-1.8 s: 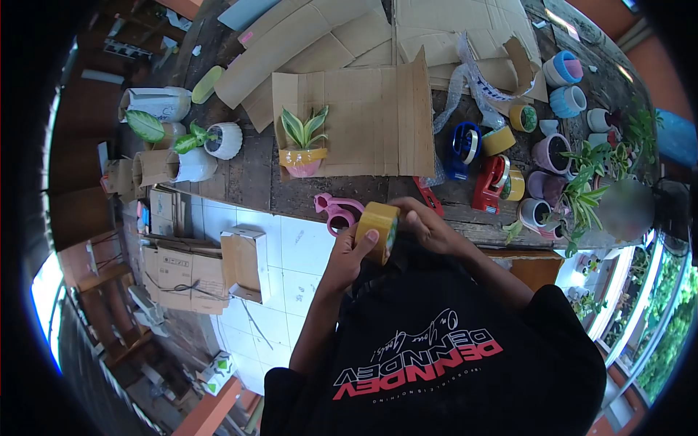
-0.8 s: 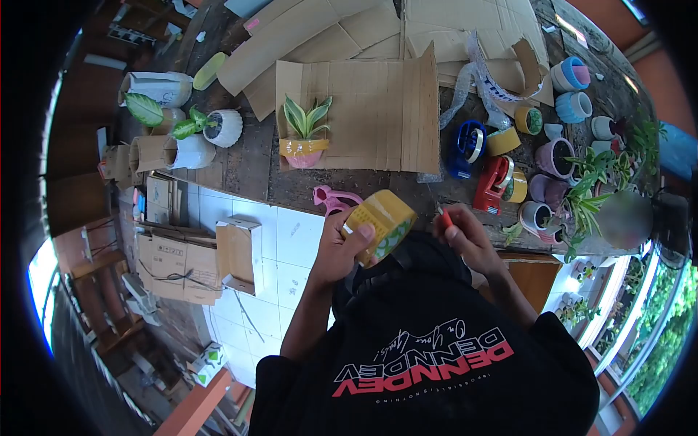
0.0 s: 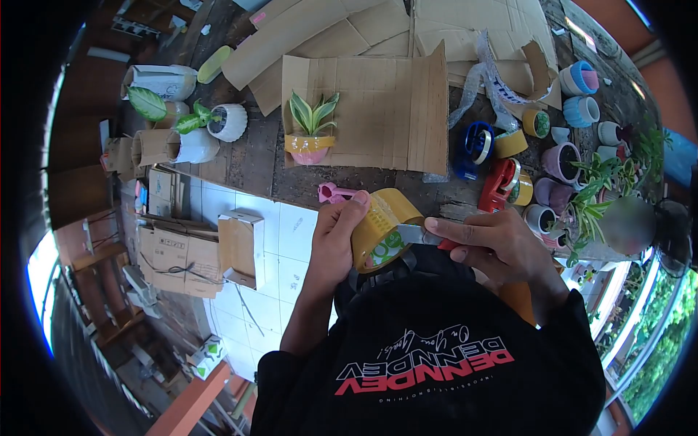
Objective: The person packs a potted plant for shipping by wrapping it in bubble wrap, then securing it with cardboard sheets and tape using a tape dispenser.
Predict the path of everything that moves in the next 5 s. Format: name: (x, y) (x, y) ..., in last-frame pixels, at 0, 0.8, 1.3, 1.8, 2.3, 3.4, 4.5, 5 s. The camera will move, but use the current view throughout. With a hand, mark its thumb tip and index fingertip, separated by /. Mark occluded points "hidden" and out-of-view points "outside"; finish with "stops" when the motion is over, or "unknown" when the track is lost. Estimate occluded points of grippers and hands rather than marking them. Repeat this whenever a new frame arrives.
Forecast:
left hand: (351, 191)/(377, 210) (351, 185)/(376, 207) (354, 179)/(376, 195) (366, 189)/(393, 208) (365, 189)/(383, 203) (369, 188)/(383, 203) (383, 204)/(378, 213) (392, 255)/(382, 214)
right hand: (454, 259)/(431, 221) (453, 252)/(428, 218) (453, 253)/(429, 219) (452, 254)/(428, 221) (457, 253)/(431, 221) (460, 251)/(435, 217) (457, 244)/(433, 214) (435, 240)/(420, 206)

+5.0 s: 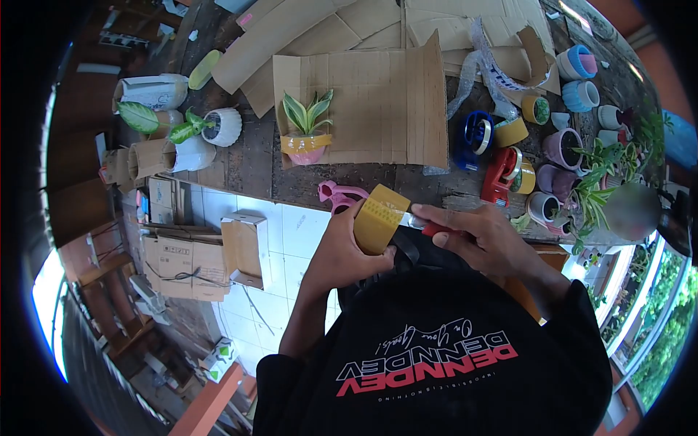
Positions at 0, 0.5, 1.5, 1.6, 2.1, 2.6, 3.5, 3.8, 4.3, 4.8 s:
tan packing tape roll: (381, 220) (375, 209) (356, 213) (360, 226) (326, 179) (373, 173) (416, 226) (411, 238) (375, 224) (347, 236)
red utility knife: (431, 227) (438, 215) (424, 203) (425, 211) (429, 194) (453, 181) (463, 189) stops
left hand: (395, 256)/(383, 214) (382, 239)/(366, 214) (357, 249)/(354, 209) (354, 263)/(357, 223) (328, 205)/(317, 172) (358, 182)/(361, 170) (397, 213)/(393, 209) (398, 213)/(392, 212) (341, 204)/(342, 206) (326, 243)/(325, 241)
right hand: (438, 240)/(421, 205) (434, 225)/(432, 209) (423, 218)/(418, 204) (428, 202)/(426, 187) (428, 208)/(434, 188) (455, 196)/(459, 178) (426, 208)/(415, 194) (412, 218)/(403, 202) (384, 248)/(390, 225) (379, 199)/(383, 195)

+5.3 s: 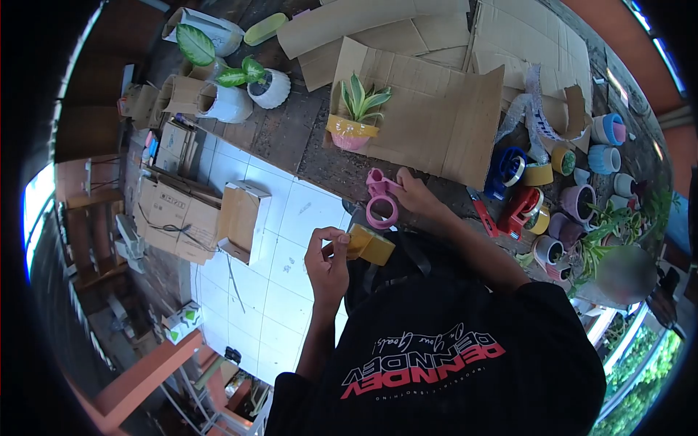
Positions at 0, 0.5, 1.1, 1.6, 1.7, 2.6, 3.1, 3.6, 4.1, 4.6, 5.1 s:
tan packing tape roll: (372, 245) (405, 226) (402, 232) (397, 225) (395, 221) (397, 204) (390, 199) (389, 190) (404, 184) (416, 180) (425, 177)
pink tape dispenser: (381, 199) (436, 202) (447, 217) (434, 222) (448, 215) (448, 195) (433, 216) (445, 209) (439, 208) (434, 232) (417, 198)
left hand: (343, 236)/(342, 236) (382, 202)/(379, 200) (372, 195)/(371, 195) (357, 190)/(358, 190) (346, 189)/(347, 190) (352, 188)/(354, 186) (356, 186)/(357, 184) (371, 177)/(368, 177) (412, 204)/(410, 200) (407, 214)/(407, 213) (370, 195)/(363, 202)
right hand: (394, 193)/(399, 183) (421, 230)/(428, 192) (419, 245)/(426, 200) (402, 249)/(428, 197) (411, 240)/(435, 189) (420, 224)/(447, 186) (401, 243)/(419, 195) (417, 234)/(426, 180) (410, 229)/(424, 192) (405, 226)/(409, 213) (412, 212)/(414, 184)

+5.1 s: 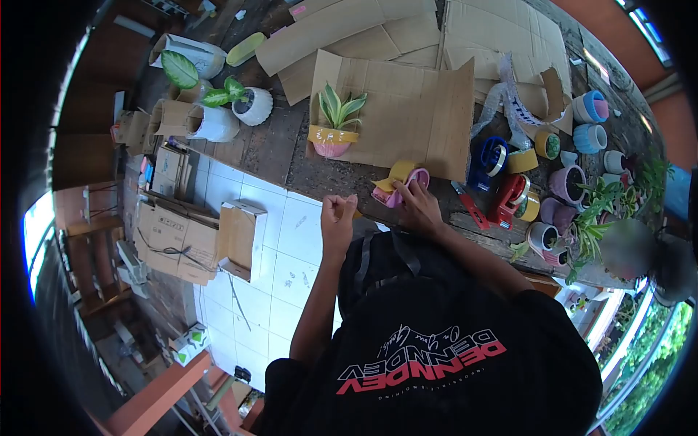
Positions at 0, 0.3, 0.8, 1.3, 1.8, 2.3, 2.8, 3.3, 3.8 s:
tan packing tape roll: (406, 175) (403, 183) (410, 195) (411, 192) (412, 188) stops
left hand: (352, 197)/(346, 204) (370, 193)/(362, 208) (377, 204)/(376, 212) (382, 205)/(372, 214) stops
right hand: (397, 211)/(396, 183) (395, 217)/(388, 197) (394, 228)/(389, 208) (395, 220)/(391, 204) (404, 215)/(391, 198) (405, 215)/(389, 201) (410, 221)/(393, 203) (404, 216)/(391, 205) (403, 220)/(395, 203)

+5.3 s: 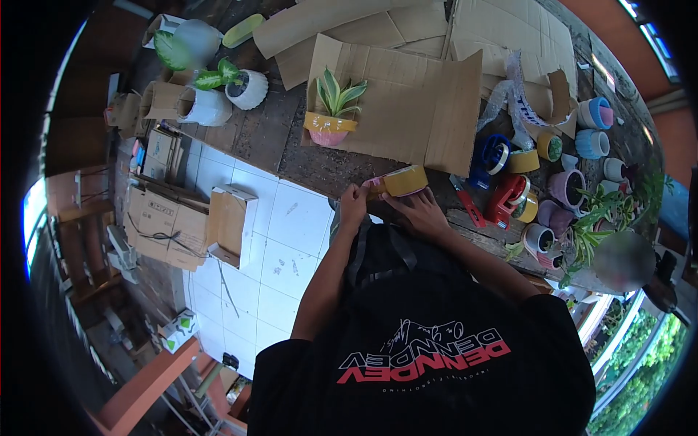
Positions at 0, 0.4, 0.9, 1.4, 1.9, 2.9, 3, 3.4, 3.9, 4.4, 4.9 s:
small scrap of tan tape: hidden (339, 200) (371, 197) (386, 204) (406, 208) (430, 189) (428, 187) (431, 189) hidden hidden hidden
left hand: (368, 183)/(359, 197) (329, 193)/(332, 194) (372, 201)/(371, 194) (392, 213)/(392, 206) (403, 209)/(407, 207) (437, 199)/(427, 186) (433, 193)/(426, 186) (431, 189)/(430, 211) (338, 168)/(337, 186) (365, 215)/(359, 219) (384, 192)/(366, 189)
right hand: (399, 221)/(385, 195) (401, 226)/(391, 198) (380, 211)/(374, 195) (393, 204)/(397, 205) (414, 203)/(411, 198) (436, 179)/(425, 194) (437, 183)/(427, 193) (434, 199)/(436, 189) (559, 161)/(553, 168) (507, 169)/(508, 169) (408, 180)/(420, 163)

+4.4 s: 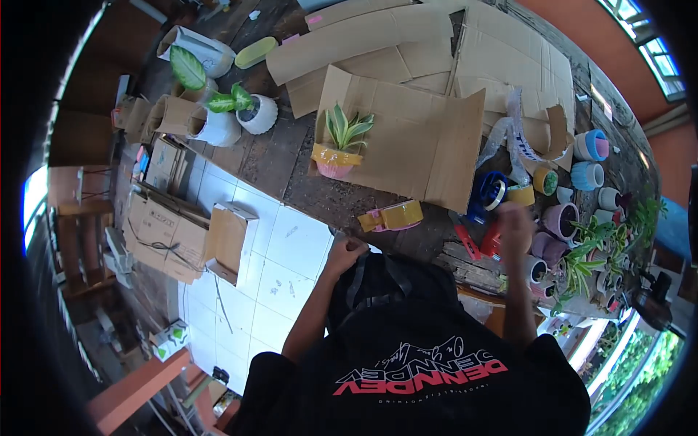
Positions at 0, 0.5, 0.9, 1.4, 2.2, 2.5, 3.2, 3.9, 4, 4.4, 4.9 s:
striped plant in pink pot: (338, 152) (338, 152) (338, 152) (340, 151) (347, 152) (345, 153) (376, 155) (386, 156) (388, 157) (394, 157) hidden
creased cardboard sheet: (399, 140) (399, 140) (399, 140) (399, 140) (402, 131) (387, 127) (408, 126) (413, 129) (413, 127) (413, 126) (402, 119)
left hand: (367, 245)/(360, 249) (385, 225)/(368, 221) (360, 204)/(325, 199) (340, 168)/(315, 149) (325, 161)/(323, 157) (322, 165)/(318, 159) (364, 161)/(348, 122) (383, 162)/(378, 121) (387, 161)/(384, 121) (388, 148)/(395, 125) (347, 155)/(396, 133)
right hand: (503, 209)/(503, 208) (409, 215)/(421, 199) (424, 220)/(434, 217) (364, 200)/(372, 176) (348, 152)/(351, 159) (353, 145)/(353, 162) (366, 151)/(380, 156) (386, 124)/(384, 135) (389, 124)/(391, 127) (380, 164)/(406, 149) (365, 174)/(400, 151)

